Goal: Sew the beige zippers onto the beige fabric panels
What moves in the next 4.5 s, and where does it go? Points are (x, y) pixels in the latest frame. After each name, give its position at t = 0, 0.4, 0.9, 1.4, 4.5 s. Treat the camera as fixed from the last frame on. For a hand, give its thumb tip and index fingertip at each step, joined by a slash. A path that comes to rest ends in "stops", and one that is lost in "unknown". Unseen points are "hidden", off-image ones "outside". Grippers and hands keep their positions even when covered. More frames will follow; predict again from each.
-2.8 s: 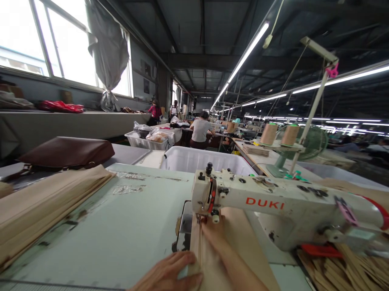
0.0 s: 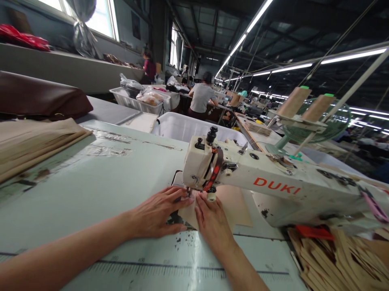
beige fabric panel: (220, 202) (215, 213) (220, 263) (221, 246) hidden
beige zipper: (190, 198) (192, 197) (225, 206) (227, 201) hidden
left hand: (185, 230)/(197, 201) (180, 225)/(193, 203) (178, 234)/(192, 205) (176, 233)/(193, 205) unknown
right hand: (198, 207)/(195, 194) (208, 200)/(209, 197) (194, 213)/(193, 195) (194, 211)/(193, 194) unknown

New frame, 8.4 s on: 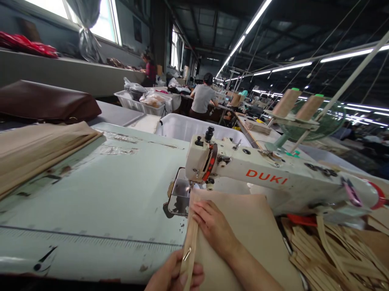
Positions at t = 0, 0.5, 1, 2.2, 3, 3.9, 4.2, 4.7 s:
beige fabric panel: (237, 241) (235, 239) (233, 224) (224, 213) (241, 250) stops
beige zipper: (191, 241) (188, 238) (191, 231) (184, 225) (183, 242) (185, 244) stops
beige fabric panel with slot: (40, 141) (40, 141) (40, 141) outside (142, 236) (158, 236) (150, 243) (151, 244)
right hand: (195, 216)/(189, 208) (192, 218)/(186, 205) (195, 218)/(187, 207) (190, 220)/(185, 207) (192, 227)/(188, 205) unknown

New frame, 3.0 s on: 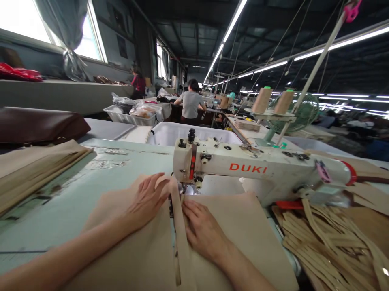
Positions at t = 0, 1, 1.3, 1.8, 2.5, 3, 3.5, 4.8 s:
beige fabric panel: (234, 241) (235, 242) (235, 242) (234, 241) (230, 222) (227, 213) (233, 229) (228, 239)
beige zipper: (179, 242) (181, 244) (182, 244) (181, 245) (186, 228) (185, 222) (185, 233) (183, 246)
beige fabric panel with slot: (134, 238) (149, 237) (142, 244) (143, 245) (150, 220) (151, 209) (148, 235) outside
left hand: (168, 197)/(172, 188) (177, 218)/(180, 200) (174, 224)/(182, 203) (174, 226)/(183, 207) (180, 218)/(188, 197) (179, 217)/(187, 196) (175, 244)/(183, 213) (157, 280)/(177, 258)

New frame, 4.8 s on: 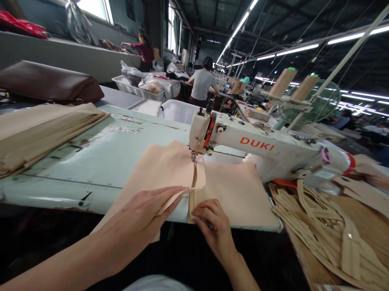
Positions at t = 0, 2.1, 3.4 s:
beige fabric panel: (231, 194) (229, 178) (232, 171)
beige zipper: (194, 194) (194, 177) (195, 166)
beige fabric panel with slot: (159, 188) (164, 172) (169, 164)
left hand: (184, 196)/(195, 192) (180, 197)/(195, 193) (183, 204)/(197, 176)
right hand: (198, 216)/(193, 216) (199, 185)/(189, 174) (203, 163)/(198, 162)

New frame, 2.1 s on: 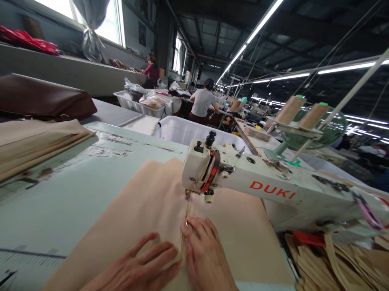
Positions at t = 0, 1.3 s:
beige fabric panel: (234, 234) (238, 220)
beige zipper: (185, 233) (188, 213)
beige fabric panel with slot: (143, 226) (152, 212)
left hand: (161, 277)/(185, 271) outside/(189, 234)
right hand: (192, 243)/(179, 226) (199, 205)/(193, 202)

